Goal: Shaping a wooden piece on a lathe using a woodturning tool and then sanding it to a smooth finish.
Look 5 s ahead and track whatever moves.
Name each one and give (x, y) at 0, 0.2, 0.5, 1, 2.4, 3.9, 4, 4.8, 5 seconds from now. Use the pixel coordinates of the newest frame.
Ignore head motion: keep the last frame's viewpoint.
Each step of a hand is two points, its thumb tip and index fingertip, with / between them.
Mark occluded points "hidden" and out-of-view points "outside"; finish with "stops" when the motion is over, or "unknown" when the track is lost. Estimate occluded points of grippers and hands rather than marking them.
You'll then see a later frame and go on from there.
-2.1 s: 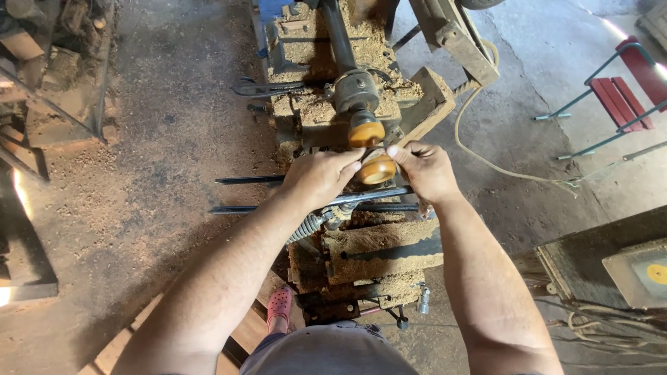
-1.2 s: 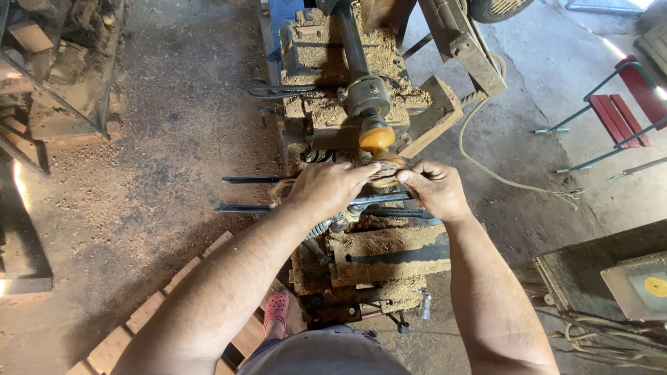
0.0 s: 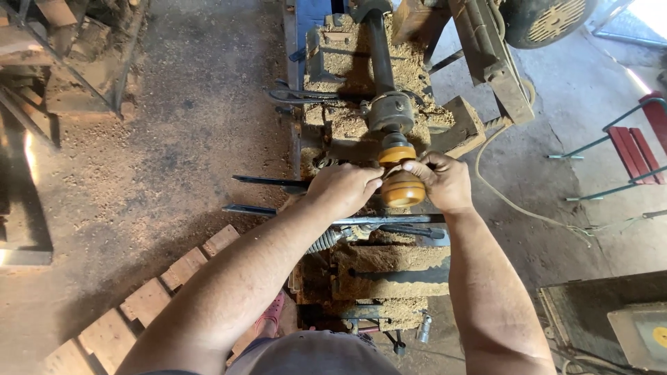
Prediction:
twisted brown cloth strip: (392, 171) (391, 169) (395, 164) (396, 157) (397, 150) (399, 165) (398, 166) (393, 165) (396, 154)
left hand: (373, 180)/(379, 173) (373, 179)/(379, 171) (373, 174)/(380, 164) (372, 164)/(386, 152) (377, 158)/(388, 141) (376, 175)/(394, 170) (376, 178)/(392, 174) (369, 174)/(377, 170) (372, 162)/(379, 158)
right hand: (401, 165)/(414, 173) (403, 164)/(416, 172) (408, 162)/(421, 168) (411, 157)/(426, 163) (409, 150)/(419, 166) (399, 164)/(414, 182) (399, 164)/(417, 183) (406, 165)/(422, 170) (410, 157)/(428, 167)

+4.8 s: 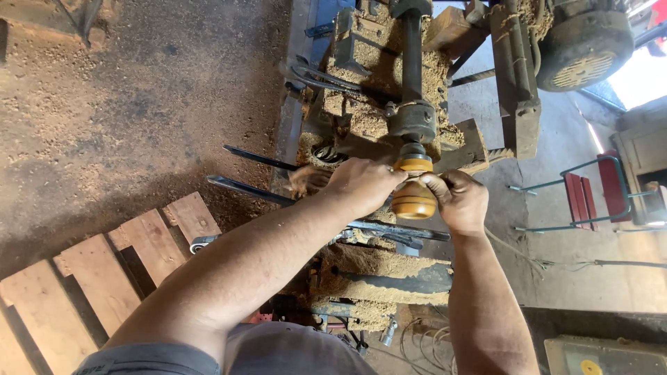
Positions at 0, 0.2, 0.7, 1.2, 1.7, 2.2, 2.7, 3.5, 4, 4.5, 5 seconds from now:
twisted brown cloth strip: (413, 177) (419, 167) (417, 163) (417, 161) (414, 179) (420, 183) (419, 181) (425, 185) (413, 177) (419, 164) (418, 160)
left hand: (390, 182)/(398, 179) (399, 171)/(404, 168) (391, 172)/(405, 161) (393, 172)/(403, 168) (388, 183)/(399, 182) (395, 184)/(407, 178) (394, 184)/(407, 178) (395, 191)/(410, 184) (388, 184)/(400, 179) (393, 175)/(409, 164) (392, 172)/(408, 161)
right hand: (423, 179)/(437, 188) (430, 172)/(443, 186) (429, 165)/(439, 188) (426, 165)/(438, 180) (419, 175)/(425, 194) (430, 180)/(440, 204) (430, 178)/(437, 205) (435, 180)/(445, 206) (420, 175)/(434, 191) (428, 165)/(440, 180) (422, 154)/(437, 181)

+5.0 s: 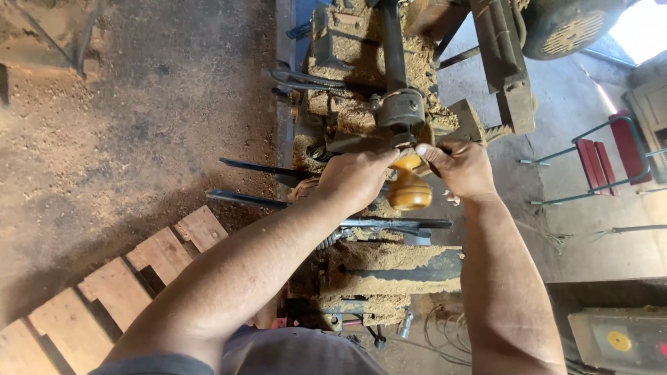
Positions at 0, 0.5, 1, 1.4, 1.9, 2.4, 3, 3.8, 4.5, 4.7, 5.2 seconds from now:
twisted brown cloth strip: (406, 150) (407, 165) (404, 157) (408, 163) (408, 163) (405, 166) (407, 169) (414, 182) (420, 192) stops
left hand: (382, 166)/(397, 153) (384, 172)/(396, 163) (377, 173)/(394, 158) (382, 177)/(392, 164) (384, 175)/(393, 166) (382, 173)/(392, 168) (382, 178)/(393, 172) (381, 184)/(400, 174) (384, 192)/(412, 179) (384, 192)/(414, 181) (389, 194)/(416, 183)
right hand: (408, 144)/(427, 169) (416, 163)/(430, 181) (416, 157)/(429, 170) (421, 162)/(434, 170) (413, 158)/(427, 172) (416, 160)/(426, 175) (408, 163)/(428, 187) (424, 184)/(431, 207) (424, 202)/(434, 219) (423, 207)/(434, 219) (430, 202)/(438, 218)

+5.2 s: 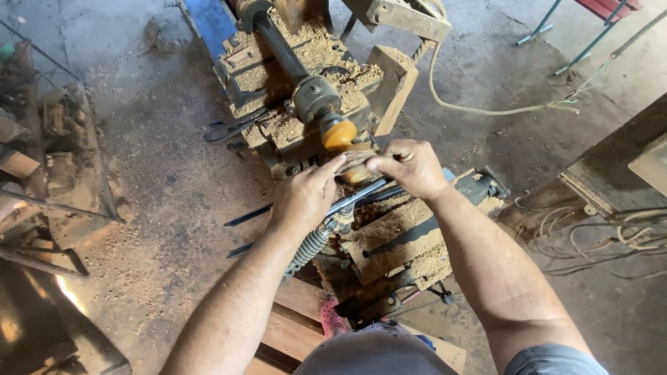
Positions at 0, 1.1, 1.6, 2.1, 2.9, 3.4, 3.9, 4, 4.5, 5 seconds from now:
twisted brown cloth strip: (356, 159) (356, 183) (357, 176) (357, 180) (358, 170) (360, 176) (357, 162) (356, 161) stops
left hand: (329, 177)/(342, 155) (325, 192)/(341, 176) (326, 190)/(341, 172) (341, 196)/(342, 178) (340, 185)/(338, 175) (342, 189)/(342, 179) (344, 175)/(339, 179) (344, 173)/(338, 180) (338, 171)/(333, 166) (333, 171)/(330, 171)
right hand: (367, 162)/(385, 170) (370, 191)/(385, 182) (374, 179)/(386, 178) (374, 172)/(392, 175) (373, 165)/(391, 170) (375, 168)/(394, 170) (373, 157)/(392, 166) stops

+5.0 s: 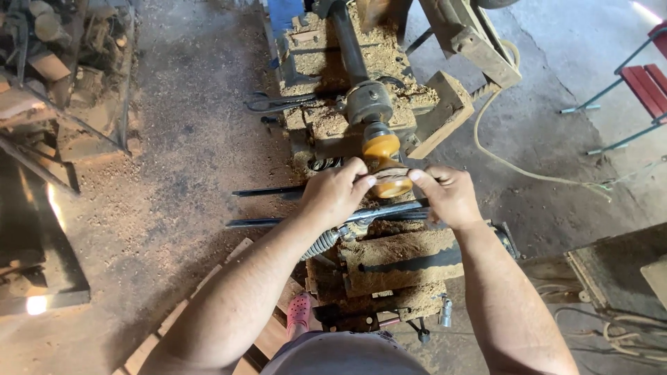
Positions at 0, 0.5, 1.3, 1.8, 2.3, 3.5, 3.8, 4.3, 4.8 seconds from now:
twisted brown cloth strip: (391, 173) (384, 165) (374, 160) (376, 160) (369, 155) (374, 151) (369, 156) stops
left hand: (368, 179)/(364, 178) (362, 174)/(358, 183) (353, 170)/(348, 168) (354, 170)/(350, 167) (350, 161)/(344, 158) (347, 164)/(346, 158) stops
right hand: (410, 174)/(421, 197) (403, 163)/(418, 187) (388, 156)/(400, 169) (390, 156)/(405, 169) (388, 153)/(406, 161) (401, 144)/(420, 158) (391, 152)/(405, 162) (387, 154)/(403, 169) (383, 154)/(400, 169)

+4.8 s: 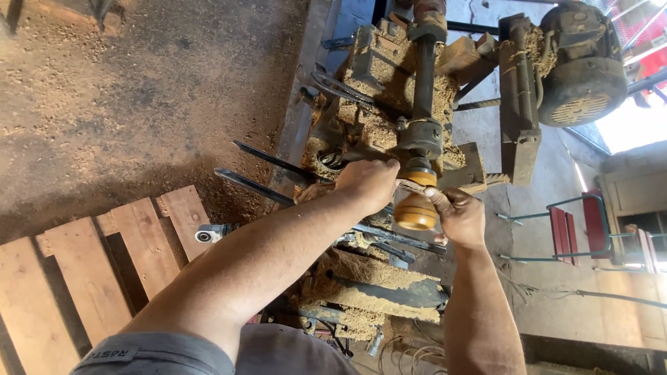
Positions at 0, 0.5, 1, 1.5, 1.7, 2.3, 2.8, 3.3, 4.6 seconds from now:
twisted brown cloth strip: (412, 186) (415, 173) (417, 178) (414, 187) (416, 192) (416, 199) (411, 189) (418, 176) (417, 191)
left hand: (395, 183)/(391, 174) (398, 177)/(393, 174) (399, 181)/(395, 175) (397, 190)/(393, 183) (399, 195)/(393, 194) (398, 202)/(392, 202) (390, 192)/(386, 192) (400, 178)/(396, 174) (402, 194)/(400, 189)
right hand: (426, 189)/(433, 209) (435, 177)/(443, 197) (439, 182)/(445, 204) (430, 192)/(433, 210) (434, 195)/(441, 219) (429, 196)/(441, 226) (420, 188)/(431, 210) (438, 183)/(442, 204) (433, 195)/(439, 215)

